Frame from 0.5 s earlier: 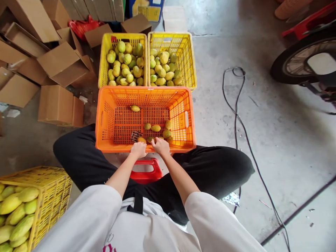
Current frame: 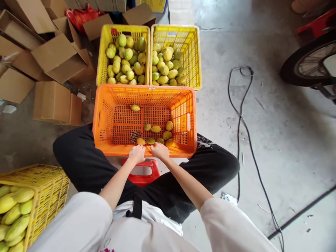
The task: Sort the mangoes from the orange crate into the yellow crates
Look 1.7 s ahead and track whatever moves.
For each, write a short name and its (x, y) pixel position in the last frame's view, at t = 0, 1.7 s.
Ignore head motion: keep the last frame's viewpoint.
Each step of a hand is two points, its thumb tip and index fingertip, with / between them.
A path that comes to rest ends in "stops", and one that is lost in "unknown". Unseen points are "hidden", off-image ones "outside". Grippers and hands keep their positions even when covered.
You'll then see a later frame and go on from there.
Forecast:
green mango: (148, 127) (143, 112)
right hand: (152, 146)/(154, 147) (140, 118)/(144, 107)

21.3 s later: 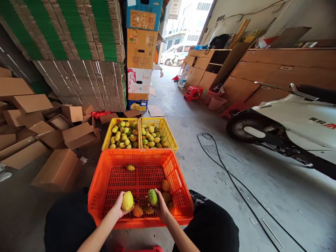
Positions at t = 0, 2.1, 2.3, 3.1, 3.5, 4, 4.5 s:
right hand: (154, 188)/(150, 193) (148, 192)/(148, 195) (150, 190)/(148, 195) (148, 194)/(151, 197) (153, 192)/(153, 197) stops

